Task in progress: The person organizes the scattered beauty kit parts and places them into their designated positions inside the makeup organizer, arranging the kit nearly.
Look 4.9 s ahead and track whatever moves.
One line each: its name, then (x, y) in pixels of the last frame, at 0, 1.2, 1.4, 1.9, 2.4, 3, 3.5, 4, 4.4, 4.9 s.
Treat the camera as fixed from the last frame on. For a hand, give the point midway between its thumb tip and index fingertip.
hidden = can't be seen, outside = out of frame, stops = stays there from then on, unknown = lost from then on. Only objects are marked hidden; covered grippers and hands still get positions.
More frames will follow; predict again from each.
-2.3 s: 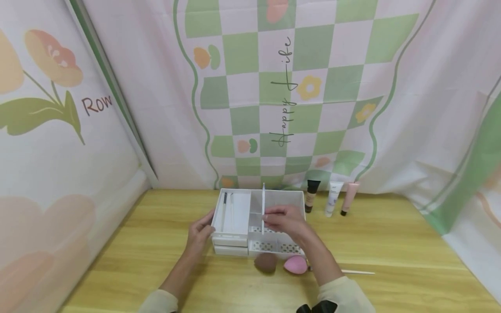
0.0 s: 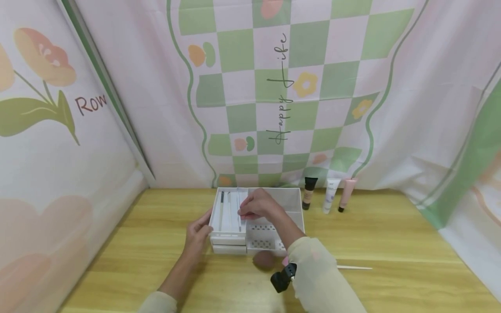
white makeup brush with dark tip: (341, 267) (341, 267) (341, 267) (341, 267) (341, 267) (341, 267) (334, 262) (334, 259) (338, 255) (334, 247)
right hand: (250, 211) (281, 204) (294, 204) (326, 220) (344, 243) (353, 264) (353, 268) (353, 267) (357, 263) (354, 254)

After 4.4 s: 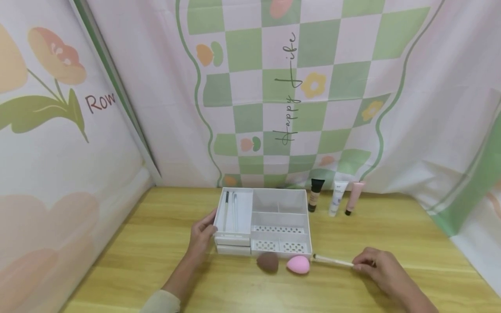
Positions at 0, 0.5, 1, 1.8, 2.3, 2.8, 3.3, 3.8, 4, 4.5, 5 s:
white makeup brush with dark tip: (346, 263) (343, 256) (321, 239) (286, 223) (281, 222) (279, 221) (279, 216) (278, 221) (278, 224) stops
right hand: (363, 268) (360, 259) (339, 243) (305, 226) (299, 225) (294, 223) (294, 219) (295, 225) (294, 229) stops

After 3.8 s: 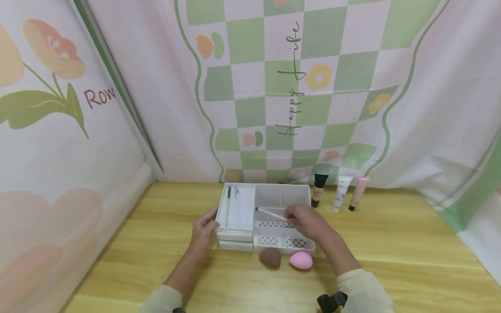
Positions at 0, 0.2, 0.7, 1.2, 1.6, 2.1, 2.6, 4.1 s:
right hand: (298, 221) (297, 225) (298, 227) (297, 227) (297, 226) (296, 228) (286, 246) (280, 259)

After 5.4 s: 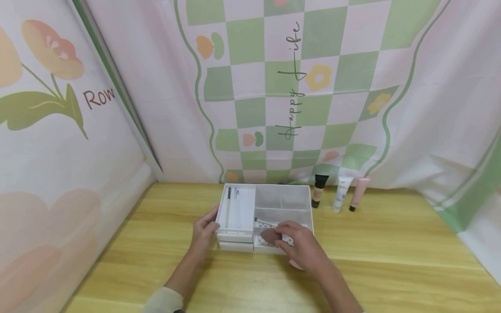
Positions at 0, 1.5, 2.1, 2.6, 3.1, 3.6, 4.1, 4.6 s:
right hand: (284, 237) (286, 240) (303, 249) (316, 260) (315, 262) (314, 262) (315, 261) (315, 258)

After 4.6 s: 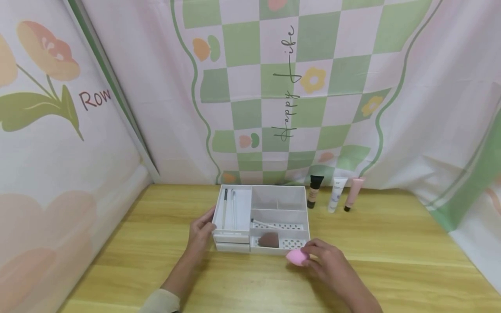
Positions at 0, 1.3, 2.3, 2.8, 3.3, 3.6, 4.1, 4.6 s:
pink makeup sponge: (297, 256) (294, 239) stops
right hand: (311, 257) (308, 241) (308, 242) (309, 241) (324, 237) (342, 227) (376, 197) (374, 183)

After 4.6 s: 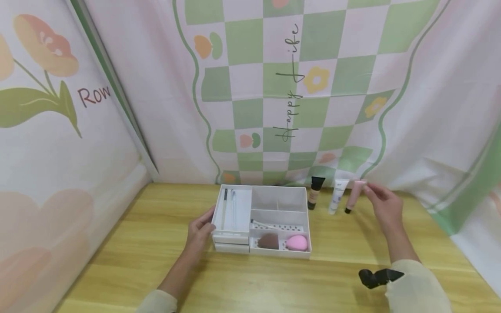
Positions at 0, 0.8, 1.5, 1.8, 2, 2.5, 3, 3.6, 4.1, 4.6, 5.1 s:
pink tube with black cap: (354, 197) (353, 197) (358, 189) (362, 181) (364, 176) (350, 167) (328, 169) (309, 171) (292, 175) (277, 181) (265, 191)
right hand: (376, 185) (366, 184) (375, 175) (382, 167) (384, 161) (369, 151) (345, 155) (324, 158) (307, 162) (291, 168) (278, 180)

